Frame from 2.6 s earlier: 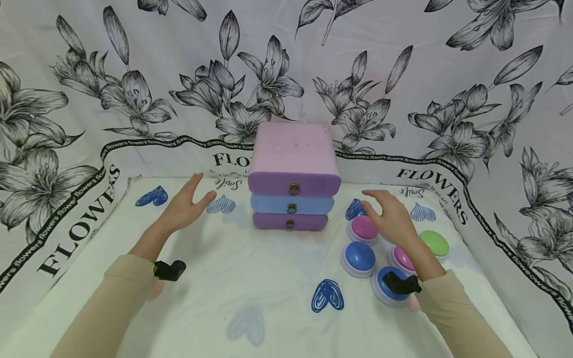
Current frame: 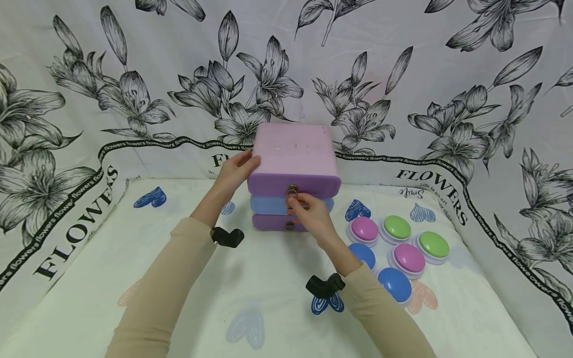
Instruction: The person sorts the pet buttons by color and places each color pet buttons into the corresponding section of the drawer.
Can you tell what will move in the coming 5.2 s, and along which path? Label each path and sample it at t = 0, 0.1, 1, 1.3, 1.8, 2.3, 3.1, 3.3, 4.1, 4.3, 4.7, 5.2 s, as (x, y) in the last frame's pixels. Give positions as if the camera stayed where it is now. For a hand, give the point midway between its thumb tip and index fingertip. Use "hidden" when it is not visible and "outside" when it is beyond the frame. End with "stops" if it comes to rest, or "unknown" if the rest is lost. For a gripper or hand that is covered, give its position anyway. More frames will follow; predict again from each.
purple plastic drawer with ring pull: (294, 185) (294, 185) (294, 187) (294, 190) (295, 195) (295, 203) (295, 211) (296, 213) (296, 220) stops
right hand: (282, 199) (281, 200) (282, 202) (283, 206) (286, 216) (286, 228) (287, 246) (288, 251) (289, 265) (288, 267) (288, 272) (286, 276)

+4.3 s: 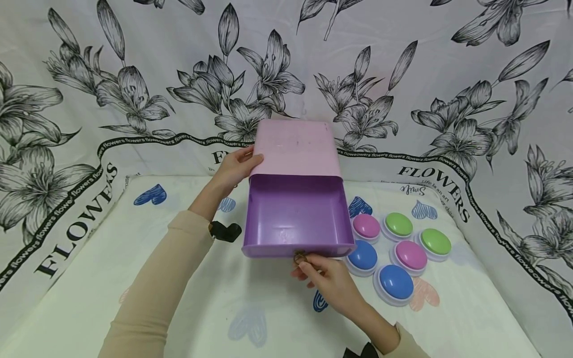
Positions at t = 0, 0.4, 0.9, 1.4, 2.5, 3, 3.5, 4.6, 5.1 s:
blue pet button: (394, 283) (394, 283) (394, 283) (394, 283) (394, 283) (394, 283) (394, 282) (398, 272) (399, 255)
right hand: (290, 266) (290, 270) (288, 275) (295, 278) (385, 263) (393, 276) (392, 283) (396, 272) (396, 254)

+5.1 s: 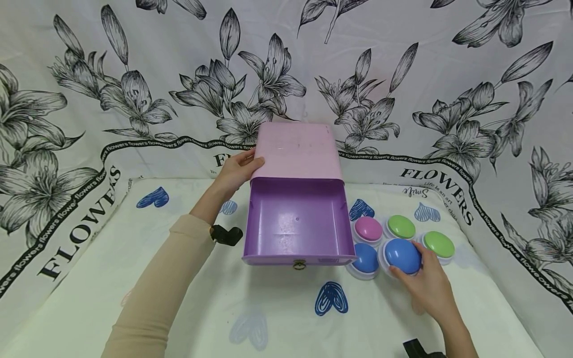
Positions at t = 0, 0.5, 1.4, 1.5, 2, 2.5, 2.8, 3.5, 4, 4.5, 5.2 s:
blue pet button: (401, 258) (400, 238) (375, 207) (370, 205) (340, 203) (313, 206) (297, 210) (277, 208) stops
right hand: (398, 257) (398, 236) (372, 208) (368, 206) (335, 202) (308, 206) (292, 209) (270, 206) (270, 207) (270, 205) (297, 188)

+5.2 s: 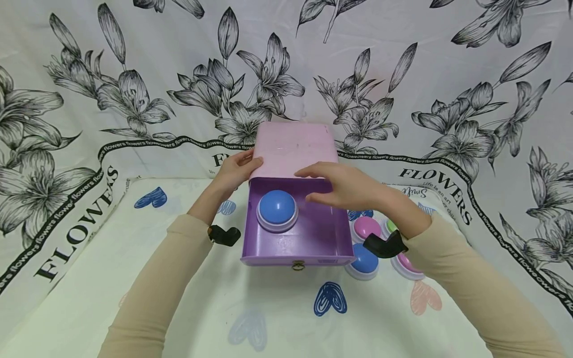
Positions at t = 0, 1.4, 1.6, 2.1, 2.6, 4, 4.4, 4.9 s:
blue pet button: (363, 260) (363, 260) (363, 260) (363, 260) (364, 260) (366, 256) (371, 245) (376, 229)
right hand: (296, 188) (364, 221) (365, 232) (365, 250) (360, 257) (360, 256) (367, 244) (374, 227)

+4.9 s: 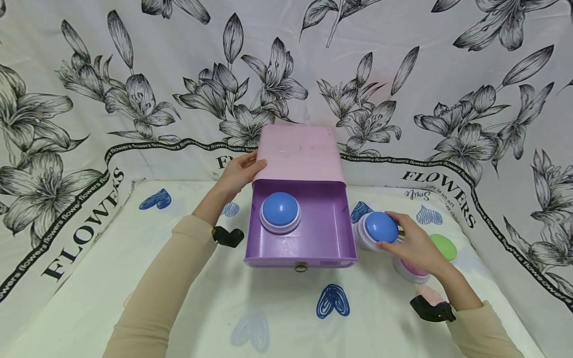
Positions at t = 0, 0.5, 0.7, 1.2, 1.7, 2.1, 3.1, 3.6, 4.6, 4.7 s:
blue pet button: (379, 230) (382, 215) (381, 210) (370, 204) (343, 208) (327, 216) (319, 226) stops
right hand: (377, 229) (380, 215) (380, 211) (367, 205) (341, 208) (323, 215) (314, 225) stops

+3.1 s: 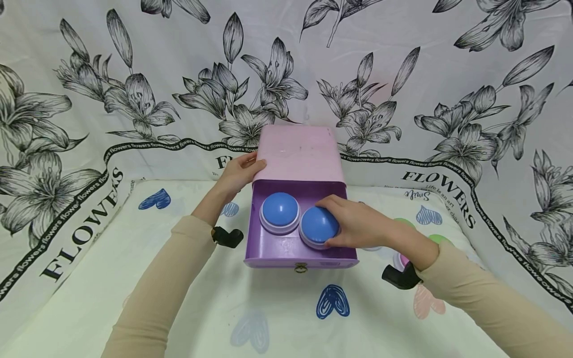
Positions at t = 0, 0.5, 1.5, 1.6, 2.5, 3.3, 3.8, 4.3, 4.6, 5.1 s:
right hand: (314, 226) (315, 225) (312, 228) (312, 226) (311, 234) (311, 289) (306, 299) (297, 293) (296, 288) (293, 289)

